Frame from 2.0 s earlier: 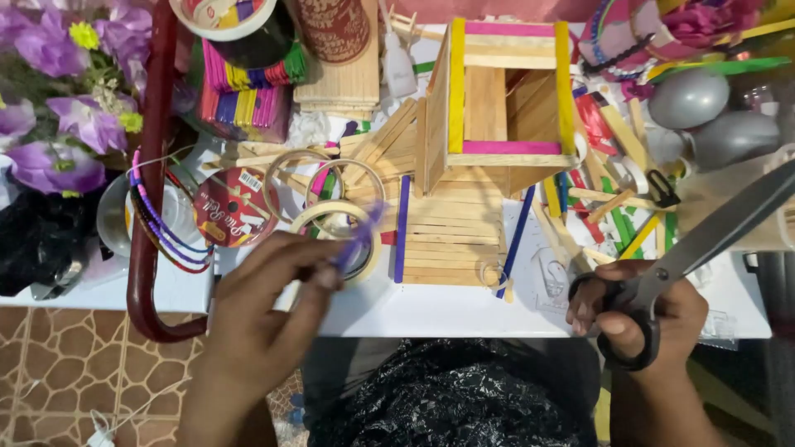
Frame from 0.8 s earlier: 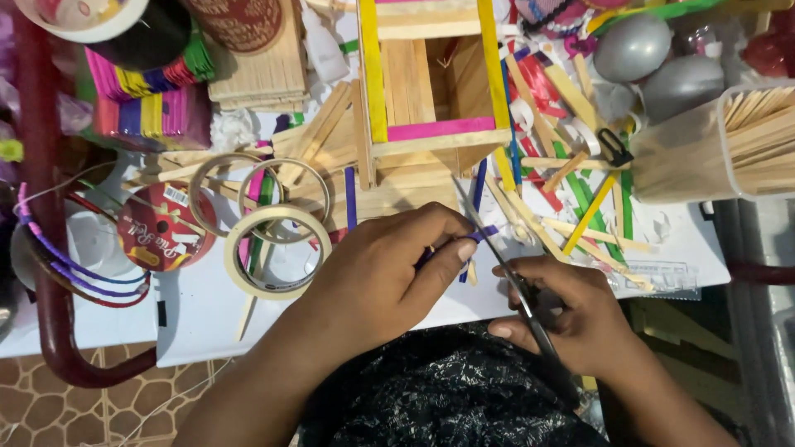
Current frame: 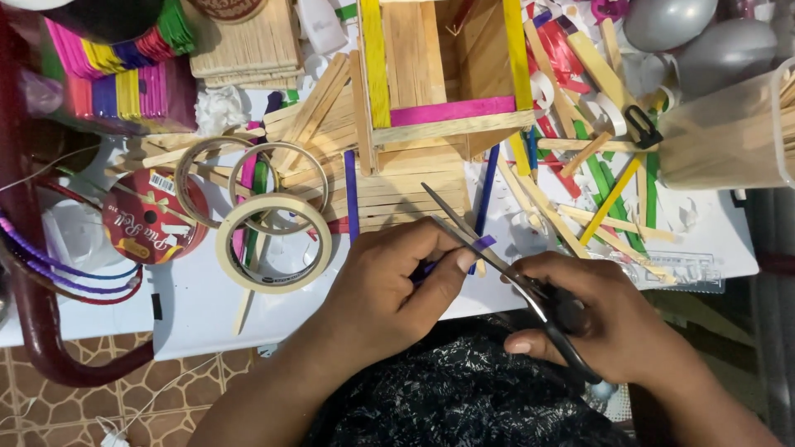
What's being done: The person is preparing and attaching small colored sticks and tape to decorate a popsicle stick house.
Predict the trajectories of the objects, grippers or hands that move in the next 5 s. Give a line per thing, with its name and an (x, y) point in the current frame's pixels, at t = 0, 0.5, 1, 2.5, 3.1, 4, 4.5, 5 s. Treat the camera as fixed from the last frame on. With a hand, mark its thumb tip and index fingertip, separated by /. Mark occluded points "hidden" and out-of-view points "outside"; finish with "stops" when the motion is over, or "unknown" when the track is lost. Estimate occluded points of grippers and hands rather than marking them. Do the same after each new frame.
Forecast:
large black-handled scissors: (519, 282) (517, 281) (513, 282) (506, 289) (541, 330) (553, 335) (557, 325) (556, 256)
purple popsicle stick: (429, 267) (425, 268) (426, 273) (438, 281) (248, 193) stops
left hand: (461, 265)/(459, 270) (458, 266)/(456, 271) (459, 270)/(458, 276) (428, 296)/(439, 292) (443, 230)/(452, 175) (454, 143)/(452, 129) (453, 154)/(451, 123) (494, 255)/(492, 236)
right hand: (511, 354)/(515, 286) (513, 355)/(512, 291) (511, 363)/(511, 288) (507, 361)/(512, 303) (571, 411)/(551, 339) (586, 424)/(558, 344) (579, 405)/(561, 324) (534, 350)/(549, 276)

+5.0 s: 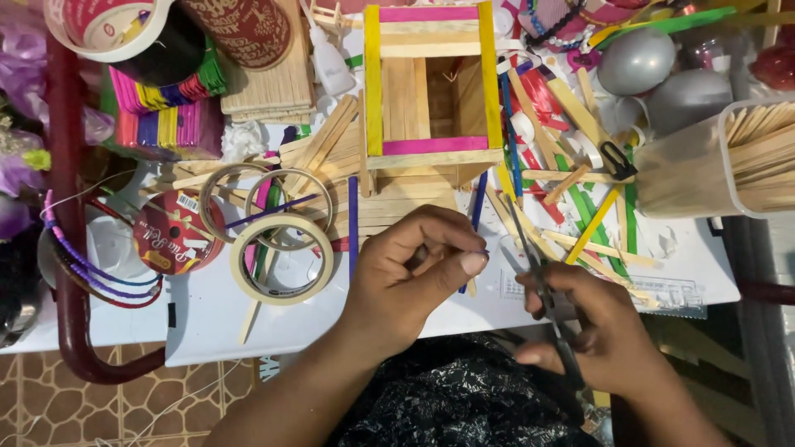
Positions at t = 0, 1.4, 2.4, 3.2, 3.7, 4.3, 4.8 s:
large black-handled scissors: (539, 278) (562, 186) (575, 78) (604, 41) (572, 64) stops
small purple stick piece: (484, 255) hidden (548, 12) outside outside hidden hidden
left hand: (474, 268)/(471, 251) (507, 187)/(526, 154) (516, 56)/(528, 0) (506, 3)/outside (478, 39)/outside (488, 32)/outside (487, 33)/outside
right hand: (520, 365)/(534, 297) (524, 264)/(580, 180) (517, 183)/(591, 59) (560, 168)/(592, 43) (532, 177)/(589, 55) (535, 173)/(595, 53) (534, 177)/(591, 64)

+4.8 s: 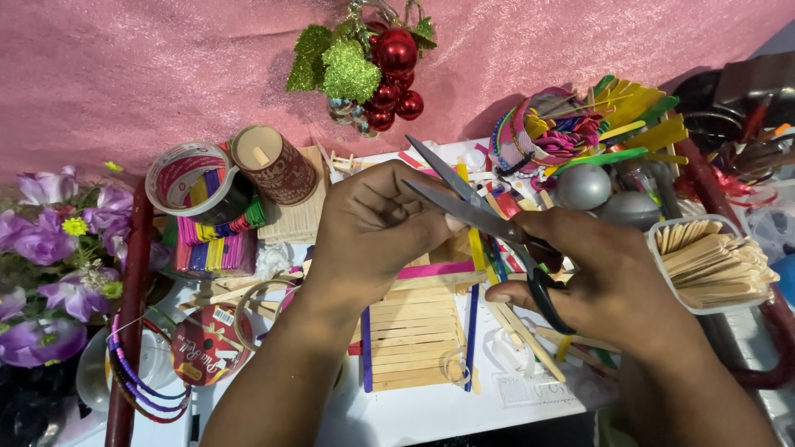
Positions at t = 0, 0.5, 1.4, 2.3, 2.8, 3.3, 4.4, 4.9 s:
left hand: (445, 227)/(450, 208) (449, 218)/(440, 209) (437, 217)/(411, 188) (448, 219)/(433, 203) (448, 213)/(432, 182) (448, 210)/(435, 173) (449, 215)/(441, 196) (434, 211)/(407, 181)
right hand: (496, 307)/(520, 229) (498, 296)/(519, 228) (504, 326)/(519, 242) (496, 309)/(517, 237) (503, 321)/(519, 243) (501, 312)/(513, 242) (503, 307)/(514, 243) (506, 316)/(514, 248)

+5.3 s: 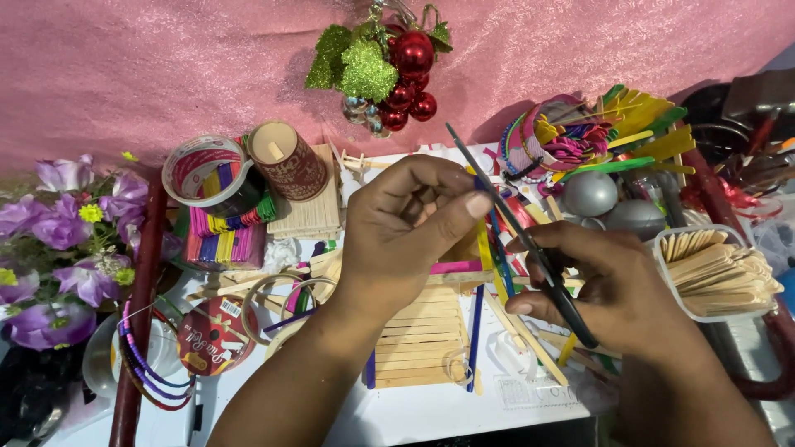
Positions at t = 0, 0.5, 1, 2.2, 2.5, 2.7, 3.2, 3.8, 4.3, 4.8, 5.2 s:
large black-handled scissors: (523, 236) (520, 245) (518, 243) (521, 252) (534, 230) (528, 240) (527, 235) (520, 238) (519, 234) (521, 236) (518, 229)
small purple stick piece: (481, 185) hidden hidden hidden (454, 213) (457, 215) (457, 189) (474, 196) (481, 197) (483, 198) (474, 194)
left hand: (474, 210)/(468, 193) (470, 236)/(446, 230) (475, 233)/(468, 216) (464, 239)/(469, 226) (450, 225)/(431, 223) (447, 229)/(438, 210) (448, 208)/(437, 195) (463, 217)/(454, 194) (474, 220)/(456, 199) (471, 221)/(461, 203) (465, 213)/(454, 193)
right hand: (516, 317)/(519, 253) (520, 322)/(528, 253) (515, 316)/(526, 249) (524, 335)/(532, 256) (529, 314)/(537, 249) (527, 320)/(533, 249) (526, 321)/(527, 246) (524, 328)/(523, 259) (520, 327)/(517, 259) (518, 327)/(517, 256) (510, 317)/(520, 242)

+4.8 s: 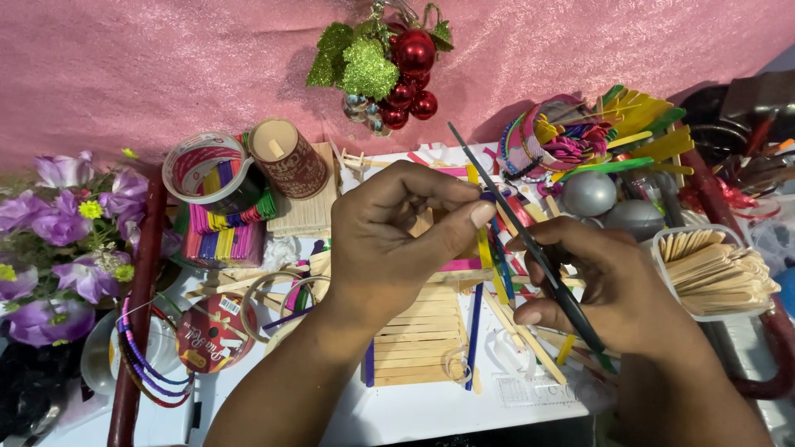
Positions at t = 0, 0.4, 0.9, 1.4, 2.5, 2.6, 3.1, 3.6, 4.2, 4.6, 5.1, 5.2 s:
small purple stick piece: (488, 197) (479, 193) hidden hidden hidden hidden hidden (489, 204) (479, 206) stops
left hand: (476, 221)/(466, 203) (470, 213)/(459, 192) (463, 207)/(462, 188) (470, 219)/(459, 205) (483, 232)/(461, 226) (480, 229)/(462, 216) (471, 220)/(462, 202) (479, 222)/(468, 199) (468, 222)/(466, 199) (468, 229)/(438, 194) (463, 229)/(433, 190) (467, 224)/(446, 180)
right hand: (521, 327)/(520, 256) (512, 317)/(523, 242) (509, 295)/(534, 228) (506, 297)/(532, 234) (510, 312)/(534, 243) (509, 313)/(536, 240) (510, 310)/(535, 240) (517, 324)/(526, 248) (525, 306)/(529, 250) (516, 298)/(535, 245) (521, 301)/(537, 250) (522, 301)/(537, 247)

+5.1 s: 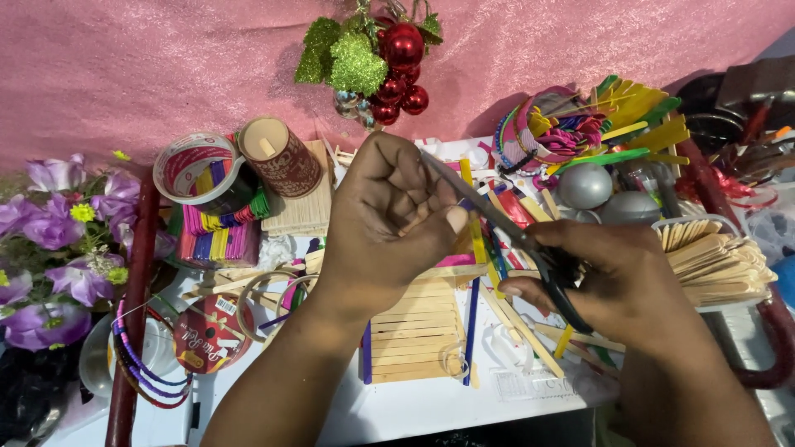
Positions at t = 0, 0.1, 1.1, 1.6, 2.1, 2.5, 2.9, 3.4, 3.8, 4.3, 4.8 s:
large black-handled scissors: (522, 240) (532, 227) (547, 216) (568, 198) (608, 216) (576, 257) (550, 268) (517, 258) (498, 269) (497, 284) (497, 284)
small purple stick piece: (466, 205) (466, 201) (461, 178) (440, 163) (446, 197) (462, 223) (469, 229) (328, 246) (389, 321) (444, 388) (456, 363)
left hand: (454, 223)/(421, 184) (457, 218)/(435, 174) (459, 198)/(460, 166) (435, 177)/(437, 150) (443, 207)/(442, 189) (467, 232)/(449, 219) (471, 237)/(466, 223) (327, 253)/(319, 243) (355, 362)/(351, 350) (439, 405)/(431, 395) (275, 310)/(258, 307)
right hand: (516, 295)/(532, 243) (517, 295)/(531, 240) (530, 287)/(545, 234) (536, 281)/(548, 215) (568, 269)/(614, 197) (563, 303)/(595, 265) (543, 304)/(571, 273) (516, 299)/(534, 281) (515, 310)/(520, 280) (461, 409)/(452, 390) (461, 374)/(463, 362)

